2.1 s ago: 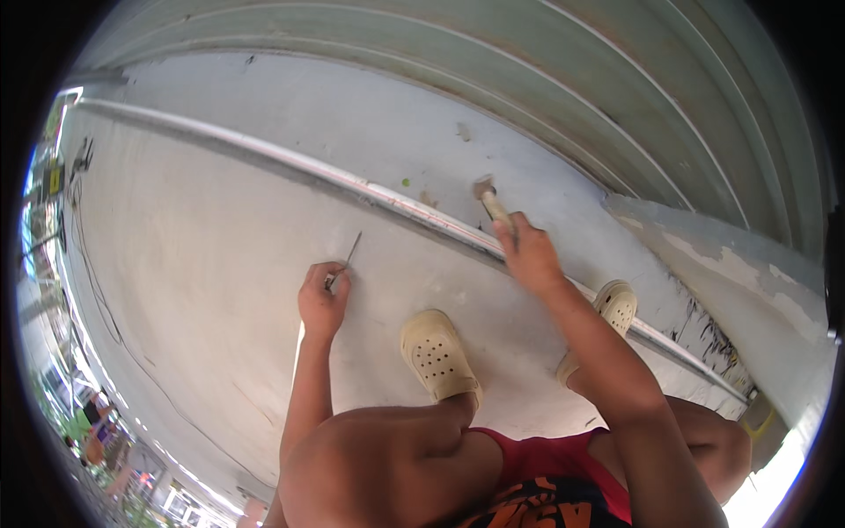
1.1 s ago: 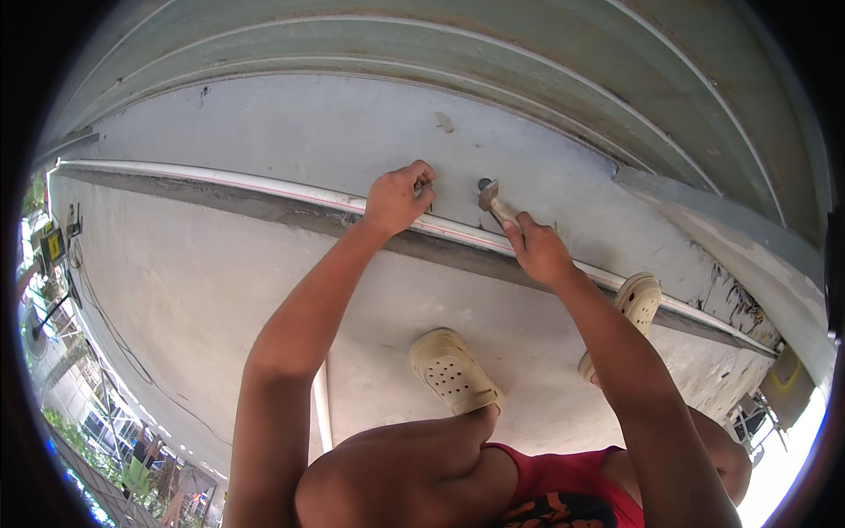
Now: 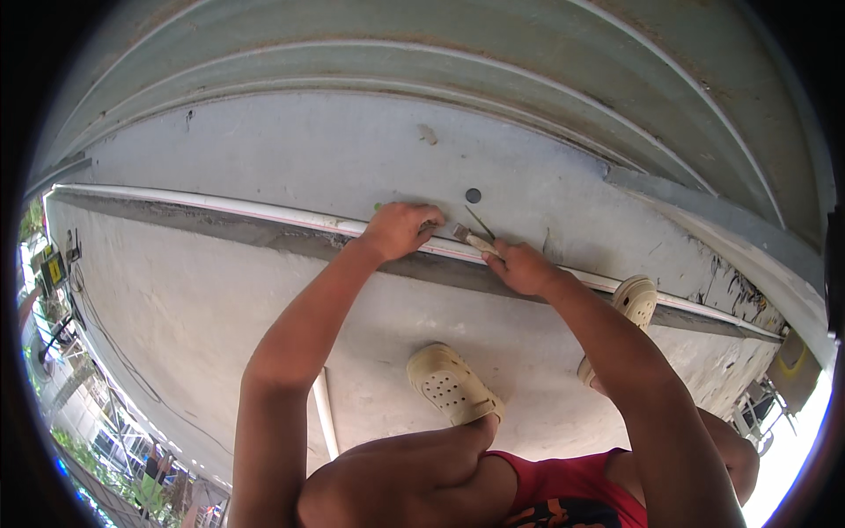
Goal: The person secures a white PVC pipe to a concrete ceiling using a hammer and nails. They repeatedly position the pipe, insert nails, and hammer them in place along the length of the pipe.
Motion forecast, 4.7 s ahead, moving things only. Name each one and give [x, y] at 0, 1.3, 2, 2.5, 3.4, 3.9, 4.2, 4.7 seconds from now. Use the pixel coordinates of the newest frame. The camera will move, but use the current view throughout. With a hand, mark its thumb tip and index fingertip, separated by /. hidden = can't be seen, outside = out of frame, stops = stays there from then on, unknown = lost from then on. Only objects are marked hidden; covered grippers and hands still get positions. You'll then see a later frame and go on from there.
hammer with pale wooden handle: [482, 246] [487, 252] [484, 251] [476, 256] [516, 241] [485, 241] [501, 235] [494, 250]
long thin metal nails: [428, 224] [431, 230] [435, 231] [435, 232] [446, 237] [436, 227] stops
left hand: [429, 231]/[436, 224] [430, 240]/[435, 234] [435, 243]/[439, 236] [432, 242]/[442, 235] [439, 245]/[447, 237] [435, 241]/[445, 232] stops
right hand: [486, 256]/[498, 251] [491, 264]/[506, 253] [488, 264]/[502, 250] [482, 268]/[497, 253] [525, 264]/[537, 254] [509, 260]/[521, 247] [514, 258]/[523, 245] [503, 268]/[516, 257]

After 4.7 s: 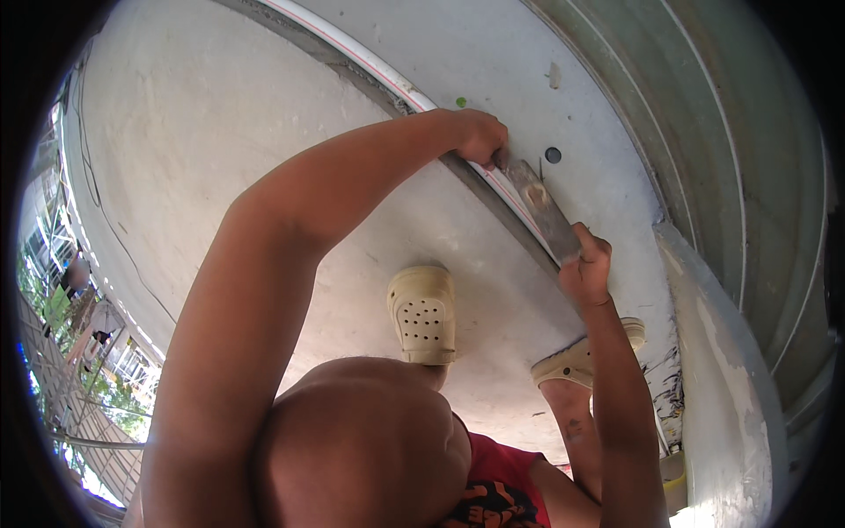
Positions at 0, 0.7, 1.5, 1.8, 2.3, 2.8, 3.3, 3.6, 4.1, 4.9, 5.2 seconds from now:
hammer with pale wooden handle: [548, 215] [547, 209] [554, 226] [548, 208] [547, 215] [561, 207] [544, 212] [532, 212] [597, 185] [237, 415] hidden
long thin metal nails: [499, 161] [498, 162] [493, 159] [494, 160] [492, 159] [492, 159] [491, 158] [492, 159] [494, 90] [263, 443] [126, 435]
left hand: [485, 168]/[495, 167] [487, 168]/[499, 166] [485, 171]/[497, 168] [485, 167]/[497, 163] [484, 164]/[496, 162] [485, 171]/[494, 165] [484, 165]/[496, 163] [483, 168]/[496, 165] [502, 108]/[497, 95] [269, 462]/[288, 449] [113, 442]/[135, 437]
right hand: [551, 237]/[558, 234] [557, 231]/[568, 235] [558, 239]/[563, 235] [559, 236]/[567, 236] [555, 235]/[567, 238] [561, 234]/[568, 235] [549, 235]/[554, 238] [545, 233]/[559, 241] [597, 212]/[599, 220] [243, 463]/[272, 456] [75, 443]/[87, 447]

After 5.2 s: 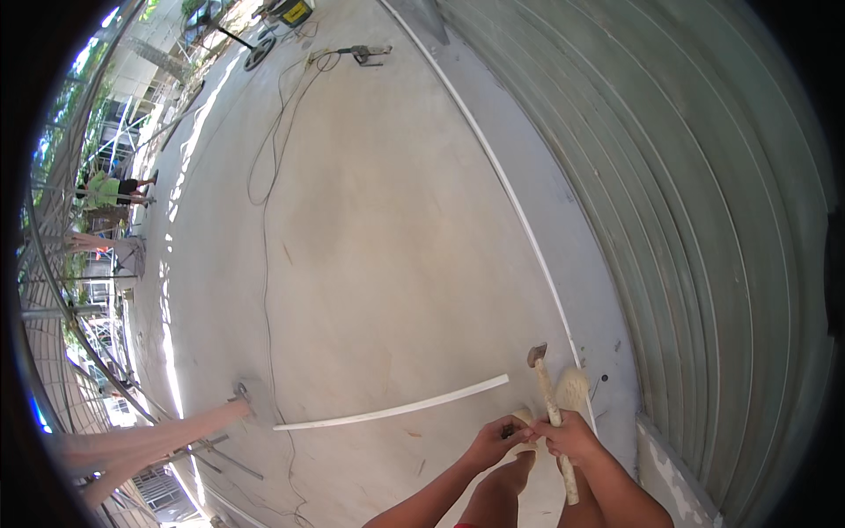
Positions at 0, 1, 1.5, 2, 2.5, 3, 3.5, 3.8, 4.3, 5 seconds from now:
hammer with pale wooden handle: [548, 395] [552, 192] [518, 192] [484, 193] [452, 194] [465, 168] [457, 189] [477, 177] [477, 128] [455, 85]
long thin metal nails: [514, 430] [321, 116] [344, 70] [334, 76] hidden hidden hidden hidden hidden hidden
corded angle grinder: [363, 53] [363, 53] [363, 53] [354, 71] [307, 122] stops
left hand: [527, 428]/[526, 430] [326, 101]/[329, 112] [354, 46]/[351, 61] [353, 66]/[345, 68] [314, 116]/[307, 115] [342, 76]/[335, 76] [437, 70]/[441, 71] [432, 79]/[438, 82] [432, 80]/[432, 79] [438, 89]/[443, 90]
right hand: [535, 422]/[535, 424] [540, 209]/[548, 212] [434, 185]/[443, 191] [415, 149]/[421, 155] [434, 193]/[438, 203] [444, 169]/[445, 178] [442, 194]/[443, 201] [461, 178]/[462, 184] [468, 130]/[476, 136] [447, 93]/[451, 98]

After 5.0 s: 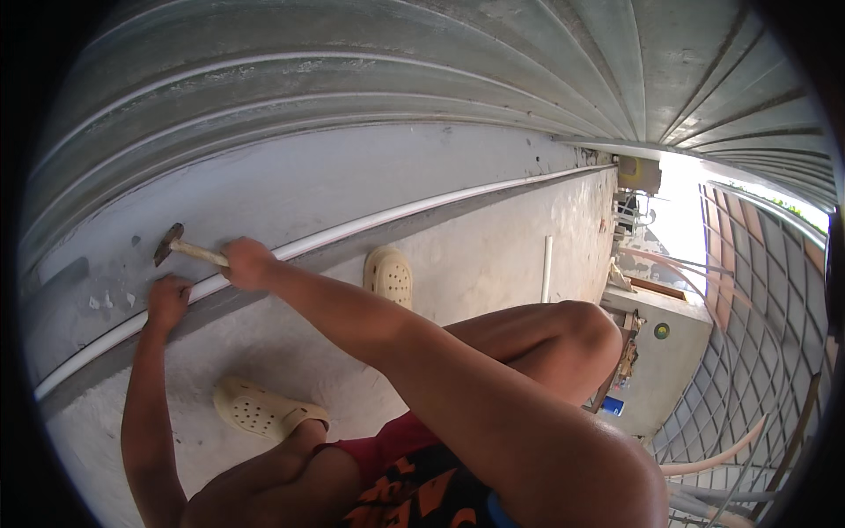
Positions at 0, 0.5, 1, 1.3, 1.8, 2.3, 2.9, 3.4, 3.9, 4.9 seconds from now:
hammer with pale wooden handle: [198, 252] [197, 249] [201, 248] [193, 254] [210, 245] [243, 226] [257, 225] [263, 232] stops
left hand: [185, 292]/[187, 279] [200, 282]/[210, 268] [206, 283]/[221, 271] [215, 280]/[220, 273] [224, 277]/[222, 273] [227, 274]/[226, 270] [229, 268]/[228, 261] [226, 271]/[224, 261] stops
right hand: [224, 271]/[230, 264] [215, 269]/[224, 259] [218, 270]/[228, 257] [211, 274]/[220, 261] [228, 264]/[239, 252] [255, 239]/[264, 224] [274, 230]/[283, 217] [278, 243]/[286, 230] [274, 247]/[279, 231] [273, 249]/[277, 233]

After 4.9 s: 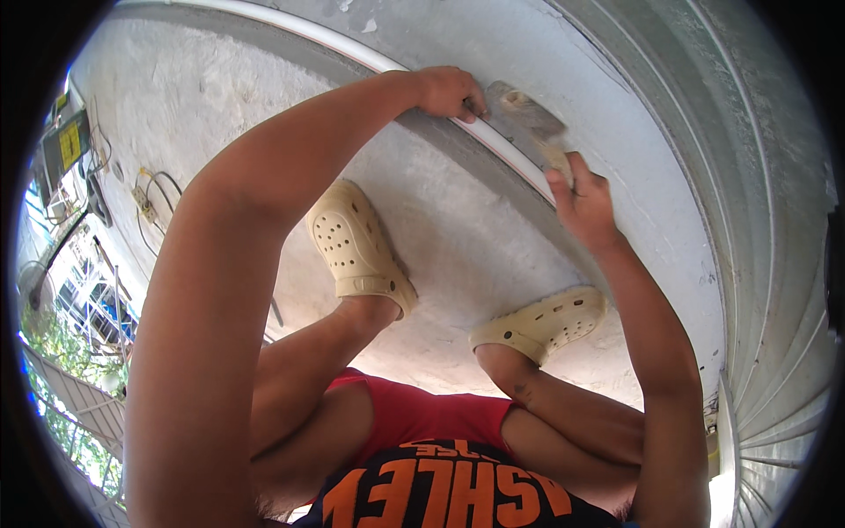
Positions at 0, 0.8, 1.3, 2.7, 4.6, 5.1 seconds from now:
hammer with pale wooden handle: [551, 145] [556, 128] [559, 133] [538, 141] [557, 136] [519, 108]
long thin metal nails: [471, 108] [467, 108] [469, 110] [471, 109] [478, 72] [308, 117]
left hand: [470, 123]/[474, 112] [471, 125]/[481, 120] [467, 122]/[477, 116] [465, 120]/[473, 109] [484, 76]/[480, 78] [302, 121]/[306, 113]
right hand: [542, 170]/[556, 163] [556, 160]/[571, 156] [560, 164]/[573, 162] [543, 167]/[561, 161] [565, 163]/[582, 171] [523, 141]/[547, 153]

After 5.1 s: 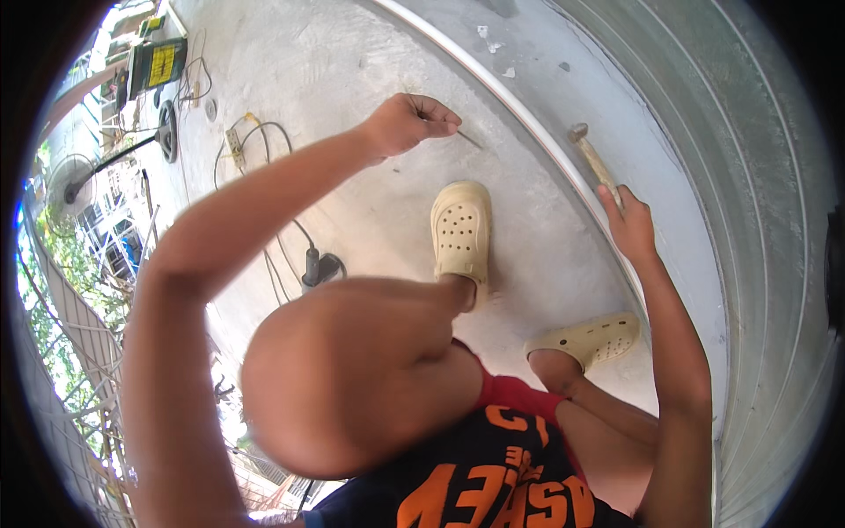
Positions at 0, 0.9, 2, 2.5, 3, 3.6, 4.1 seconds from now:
hammer with pale wooden handle: [597, 164] [536, 181] [483, 170] [501, 164] [507, 167] [490, 168] [503, 151]
left hand: [454, 132]/[452, 127] [444, 146]/[436, 141] [445, 135]/[434, 137] [442, 135]/[432, 139] [439, 141]/[433, 138] stops
right hand: [598, 188]/[610, 200] [536, 206]/[556, 219] [484, 195]/[511, 200] [501, 190]/[521, 195] [509, 194]/[532, 199] [492, 190]/[520, 195] [503, 182]/[528, 188]

